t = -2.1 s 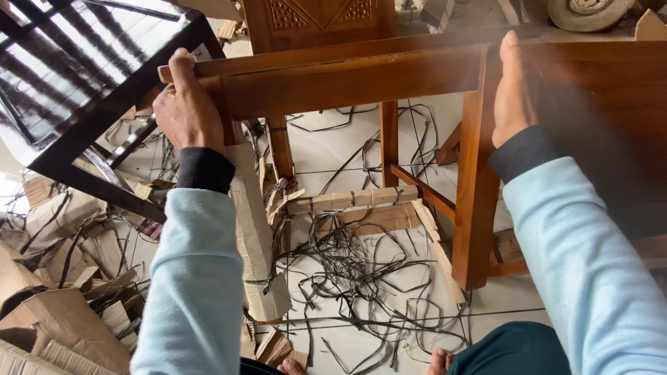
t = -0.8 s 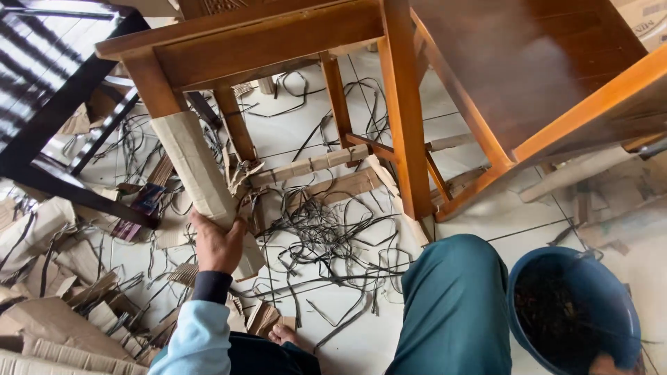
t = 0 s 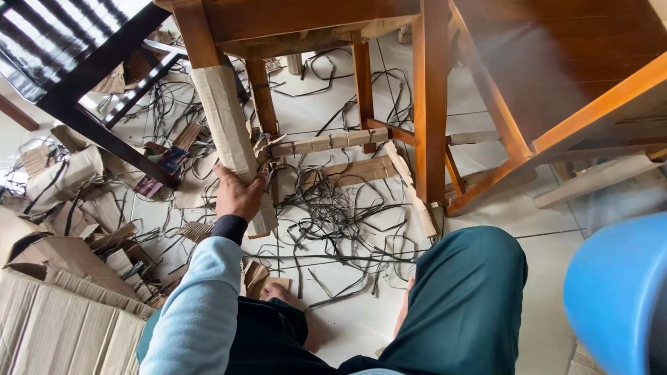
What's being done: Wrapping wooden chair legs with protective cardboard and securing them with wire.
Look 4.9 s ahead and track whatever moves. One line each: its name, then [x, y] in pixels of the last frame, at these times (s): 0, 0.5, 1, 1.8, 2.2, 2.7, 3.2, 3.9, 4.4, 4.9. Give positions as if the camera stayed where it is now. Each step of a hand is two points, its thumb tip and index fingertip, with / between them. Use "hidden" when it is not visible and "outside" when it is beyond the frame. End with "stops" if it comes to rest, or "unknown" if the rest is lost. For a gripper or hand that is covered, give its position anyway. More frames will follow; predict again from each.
blue plastic bucket: [454, 275] [378, 250] [323, 232] [314, 243] stops
black tying strip: hidden hidden hidden hidden hidden [286, 208] [243, 159] [222, 144] [212, 124] [173, 135]
left hand: [262, 177]/[230, 168] [245, 158]/[225, 155] [236, 136]/[212, 130] [231, 140]/[198, 127] [220, 127]/[188, 114] [186, 139]/[180, 130] [219, 144]/[229, 146] [215, 140]/[226, 142] [135, 125]/[147, 126] [180, 130]/[196, 135]

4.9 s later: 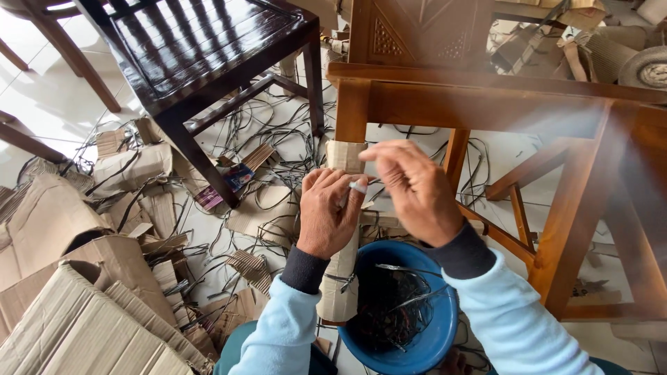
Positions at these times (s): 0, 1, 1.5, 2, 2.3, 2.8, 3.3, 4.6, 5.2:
black tying strip: [360, 185] [358, 179] [353, 174] [362, 177] [350, 183] [361, 184] [361, 169] [342, 183] [347, 180]
left hand: [363, 180]/[367, 185] [349, 177]/[345, 176] [350, 178]/[339, 179] [338, 177]/[326, 192] [339, 190]/[327, 195] [342, 170]/[346, 180] [356, 184]/[358, 180] [338, 186]/[329, 162] [345, 188]/[348, 179]
right hand: [370, 158]/[359, 170] [378, 170]/[366, 156] [365, 170]/[365, 177] [396, 177]/[394, 195] [367, 194]/[365, 218] [411, 173]/[402, 191] [378, 165]/[363, 162] [350, 182]/[347, 178] [353, 176]/[351, 181]

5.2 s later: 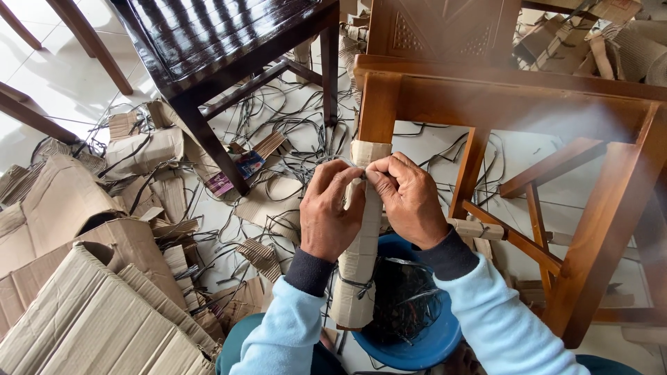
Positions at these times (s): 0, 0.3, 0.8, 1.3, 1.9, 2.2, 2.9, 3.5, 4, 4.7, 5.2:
black tying strip: [363, 175] [367, 174] [343, 149] stops
black tying strip: [426, 258] [426, 258] [426, 258] [426, 258] [426, 258] [428, 278] [450, 289] [434, 290] [422, 284] [407, 291] [406, 287]
folded, tied cardboard bundle: [96, 319] [96, 319] [96, 319] [96, 319] [96, 319] [96, 319] [96, 319] [96, 319] [96, 319] [59, 364] outside
left hand: [360, 183]/[364, 174] [348, 181]/[352, 182] [368, 186]/[335, 164] [387, 199]/[346, 165] [369, 197]/[339, 163] [375, 196]/[350, 166] [217, 367]/outside [279, 322]/[269, 317] [301, 277]/[292, 275] [190, 354]/[205, 334] outside
right hand: [369, 171]/[367, 176] [393, 167]/[393, 179] [380, 258]/[383, 231] [470, 240]/[479, 218] [459, 273]/[460, 247] [443, 274]/[440, 278] [473, 278]/[474, 251] [452, 282]/[445, 267] [444, 296]/[438, 289] [425, 293]/[421, 287] [423, 291]/[420, 285]

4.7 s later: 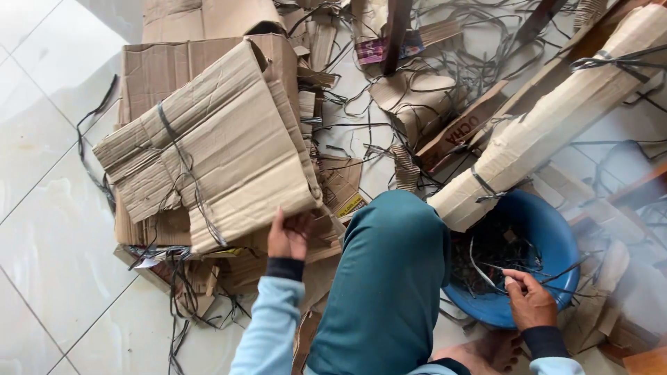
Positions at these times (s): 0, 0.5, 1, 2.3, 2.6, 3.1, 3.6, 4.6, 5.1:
folded, tied cardboard bundle: [208, 154] [121, 184] [106, 213] hidden hidden hidden hidden hidden hidden
light brown cardboard sheet: hidden hidden hidden [639, 267] outside outside outside outside outside
left hand: [276, 212]/[292, 203] [157, 234]/[178, 223] [314, 243]/[312, 232] outside outside/[654, 276] outside/[653, 300] [660, 314]/[641, 307] outside outside
right hand: [510, 283]/[506, 275] [511, 280]/[508, 273] [512, 282]/[508, 273] [647, 345]/[628, 316] outside outside outside outside [641, 328]/outside

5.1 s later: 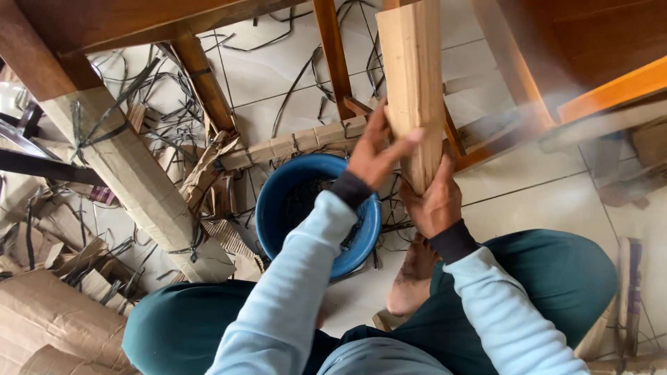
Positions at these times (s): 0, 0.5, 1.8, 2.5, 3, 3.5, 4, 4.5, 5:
black tying strip: hidden hidden [301, 188] [316, 179] [376, 171] [391, 183] [401, 185] [399, 190] [396, 191]
light brown cardboard sheet: [415, 94] [412, 101] [406, 106] [402, 108] [395, 111] [392, 114] [393, 117] [395, 124] [398, 122]
left hand: [420, 129]/[388, 96] [342, 222]/[336, 222] [294, 158]/[292, 161] [310, 158]/[311, 154] [382, 170]/[380, 173] [406, 184]/[393, 180] [417, 179]/[394, 177] [420, 183]/[398, 178] [419, 184]/[399, 179]
right hand: [401, 186]/[441, 148] [401, 181]/[439, 151] [398, 187]/[435, 157] [396, 187]/[431, 159] [394, 184]/[425, 158] [392, 188]/[420, 157] [440, 165]/[429, 159] [429, 158]/[428, 156] [430, 161]/[421, 158]

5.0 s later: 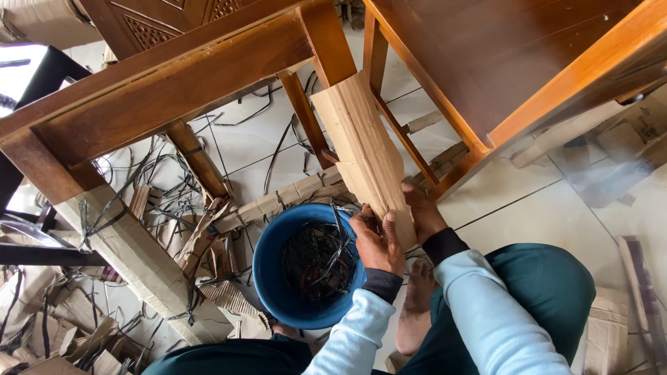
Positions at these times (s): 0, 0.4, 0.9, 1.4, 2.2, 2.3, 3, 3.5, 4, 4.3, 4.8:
black tying strip: [375, 221] [401, 207] [381, 211] [392, 212] [393, 210] [396, 206] [392, 212] [395, 209] [388, 205] stops
left hand: [390, 214]/[373, 212] [387, 215]/[371, 211] [382, 217]/[382, 218] [379, 206]/[380, 212] [377, 214]/[395, 211] [374, 215]/[391, 203] [380, 208]/[391, 190] [391, 212]/[390, 218] [388, 208]/[388, 210] [387, 211]/[388, 211] [380, 209]/[380, 207]
right hand: [405, 186]/[397, 184] [416, 203]/[414, 204] [393, 212]/[395, 215] [390, 223]/[389, 222] [406, 217]/[403, 208] [421, 202]/[412, 187] [402, 208]/[399, 210] [404, 213]/[400, 214] [393, 214]/[390, 194] [393, 204]/[395, 199] [394, 204]/[393, 200]

